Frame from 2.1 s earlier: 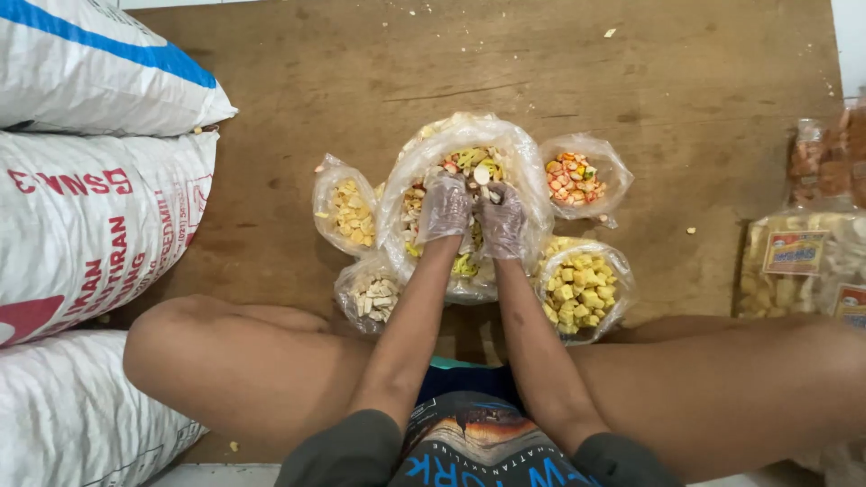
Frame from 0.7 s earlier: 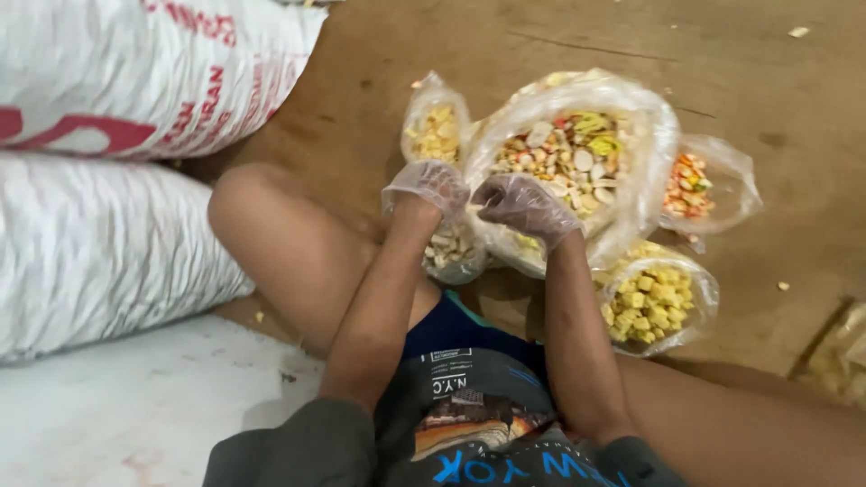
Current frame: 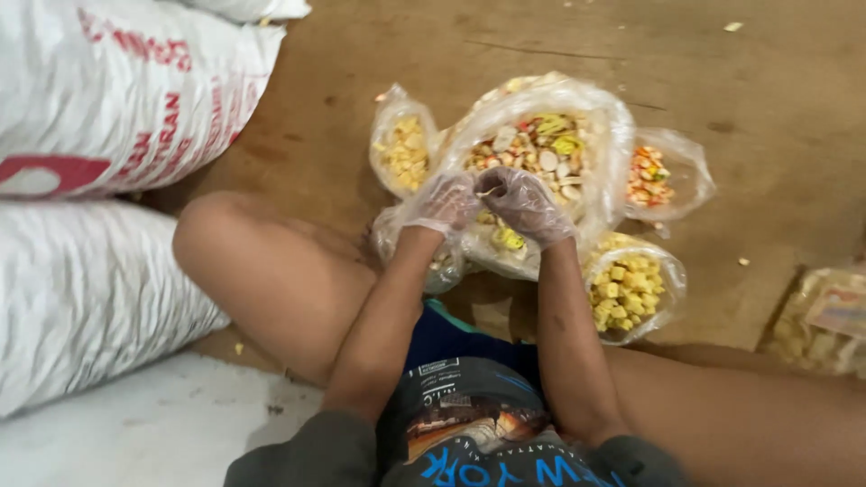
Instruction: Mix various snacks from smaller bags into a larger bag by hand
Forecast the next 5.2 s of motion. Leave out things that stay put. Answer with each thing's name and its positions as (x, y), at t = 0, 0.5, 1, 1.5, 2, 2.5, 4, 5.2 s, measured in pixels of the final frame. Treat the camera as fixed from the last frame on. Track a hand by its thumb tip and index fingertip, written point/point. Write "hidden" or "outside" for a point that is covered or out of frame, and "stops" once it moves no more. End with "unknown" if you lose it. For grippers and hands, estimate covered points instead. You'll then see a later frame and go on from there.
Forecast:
left hand: (475, 193)/(470, 200) (498, 177)/(496, 170) (492, 169)/(492, 167) (500, 158)/(500, 159) (539, 165)/(537, 165) (668, 161)/(675, 152) (505, 146)/(499, 148) (596, 154)/(602, 152)
right hand: (477, 203)/(477, 189) (532, 191)/(542, 179) (537, 187)/(535, 182) (525, 167)/(531, 173) (575, 160)/(581, 158) (711, 177)/(730, 172) (517, 145)/(523, 135) (640, 152)/(644, 153)

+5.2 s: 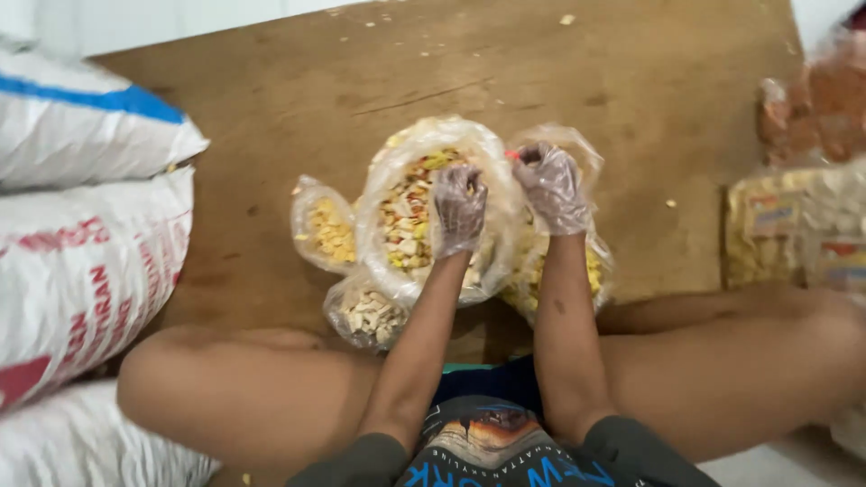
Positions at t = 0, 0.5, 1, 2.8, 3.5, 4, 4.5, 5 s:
left hand: (478, 178)/(481, 174) (538, 167)/(545, 158) (400, 208)/(401, 206) (414, 213)/(407, 211) (414, 195)/(409, 198) (416, 204)/(410, 203) (409, 203)/(406, 208) (414, 200)/(416, 206)
right hand: (515, 161)/(521, 159) (593, 151)/(596, 146) (429, 190)/(426, 185) (430, 198)/(427, 190) (418, 206)/(416, 197) (425, 195)/(425, 188) (430, 191)/(434, 188) (429, 193)/(433, 191)

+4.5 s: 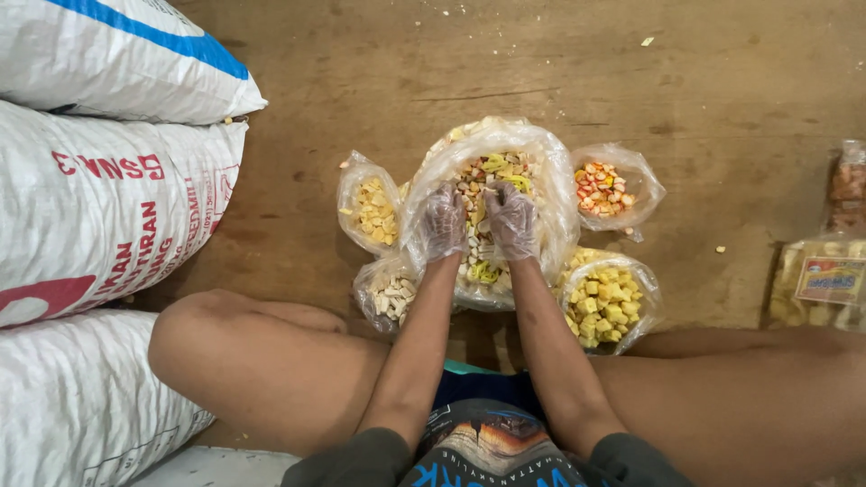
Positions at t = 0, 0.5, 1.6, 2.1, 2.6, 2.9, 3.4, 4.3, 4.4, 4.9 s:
left hand: (457, 195)/(454, 200) (459, 193)/(459, 199) (374, 280)/(370, 285) (444, 207)/(444, 213) (464, 196)/(465, 197) (468, 192)/(469, 190) (459, 193)/(458, 187) (360, 272)/(357, 275) (369, 270)/(366, 272) (456, 205)/(451, 200)
right hand: (485, 188)/(489, 185) (484, 190)/(487, 188) (392, 296)/(392, 279) (465, 214)/(465, 200) (476, 190)/(480, 178) (481, 192)/(482, 184) (484, 194)/(487, 178) (384, 301)/(385, 285) (394, 281)/(395, 269) (510, 211)/(504, 200)

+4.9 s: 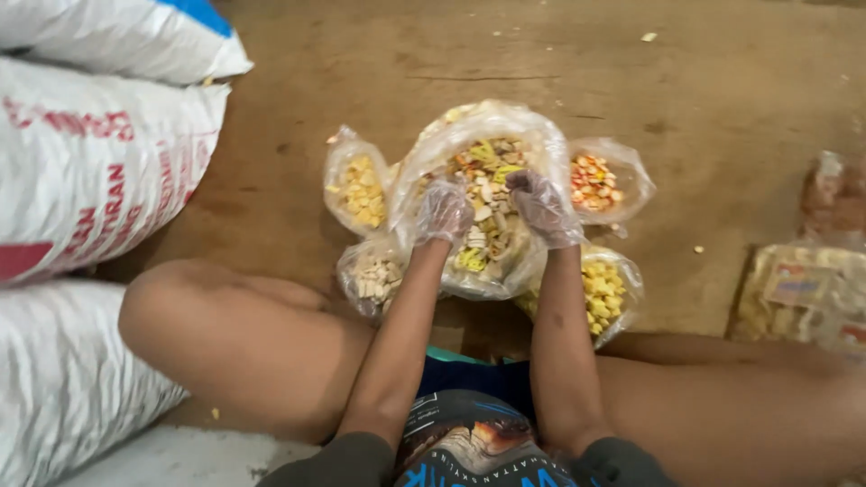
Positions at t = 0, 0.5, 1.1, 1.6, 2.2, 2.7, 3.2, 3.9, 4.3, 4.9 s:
left hand: (459, 184)/(454, 179) (459, 182)/(456, 180) (471, 188)/(467, 192) (471, 188)/(470, 190) (482, 204)/(476, 201) (456, 211)/(453, 210) (355, 241)/(356, 253) (450, 212)/(442, 220) (465, 212)/(455, 217) (460, 192)/(450, 198)
right hand: (512, 195)/(506, 183) (509, 210)/(508, 207) (483, 204)/(490, 199) (477, 197)/(481, 193) (485, 205)/(491, 200) (467, 199)/(474, 192) (379, 269)/(379, 256) (464, 210)/(462, 200) (474, 211)/(472, 202) (460, 194)/(456, 186)

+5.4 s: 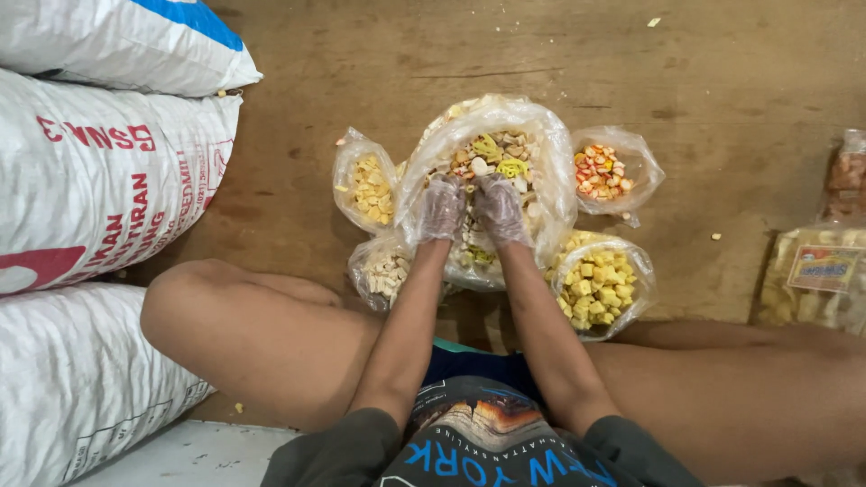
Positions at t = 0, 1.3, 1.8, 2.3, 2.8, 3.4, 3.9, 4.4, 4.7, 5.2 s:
left hand: (468, 183)/(460, 188) (460, 209)/(466, 204) (438, 231)/(446, 232) (393, 245)/(393, 254) (412, 218)/(410, 231) (473, 199)/(471, 202) (468, 192)/(467, 191) (468, 192)/(466, 186) (489, 171)/(474, 184) (464, 200)/(469, 192)
right hand: (474, 192)/(470, 184) (496, 199)/(495, 195) (495, 213)/(496, 211) (432, 249)/(437, 240) (421, 230)/(423, 221) (499, 197)/(500, 196) (492, 200)/(492, 196) (497, 189)/(500, 188) (498, 182)/(499, 183) (493, 185)/(499, 180)

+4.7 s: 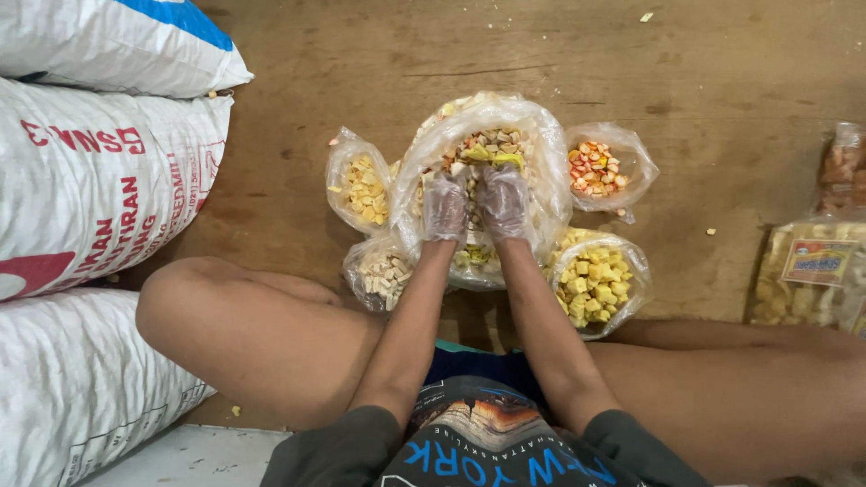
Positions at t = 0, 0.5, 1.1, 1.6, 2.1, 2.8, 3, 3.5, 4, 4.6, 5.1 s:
small white cracker pieces: hidden hidden (492, 181) (493, 181) (493, 181) (501, 178) (470, 190) hidden hidden hidden hidden
left hand: (469, 168)/(455, 181) (448, 198)/(453, 189) (460, 221)/(453, 211) (461, 215)/(460, 211) (469, 220)/(472, 218) (477, 223)/(481, 219) (452, 222)/(455, 217) (367, 251)/(369, 259) (450, 187)/(442, 174) (470, 214)/(434, 183) (469, 221)/(436, 192)
right hand: (480, 179)/(482, 179) (475, 182)/(481, 176) (486, 177)/(486, 173) (486, 176)/(484, 172) (486, 177)/(485, 171) (473, 187)/(476, 180) (458, 205)/(462, 197) (398, 280)/(399, 261) (453, 194)/(464, 190) (461, 220)/(479, 213) (459, 226)/(502, 213)

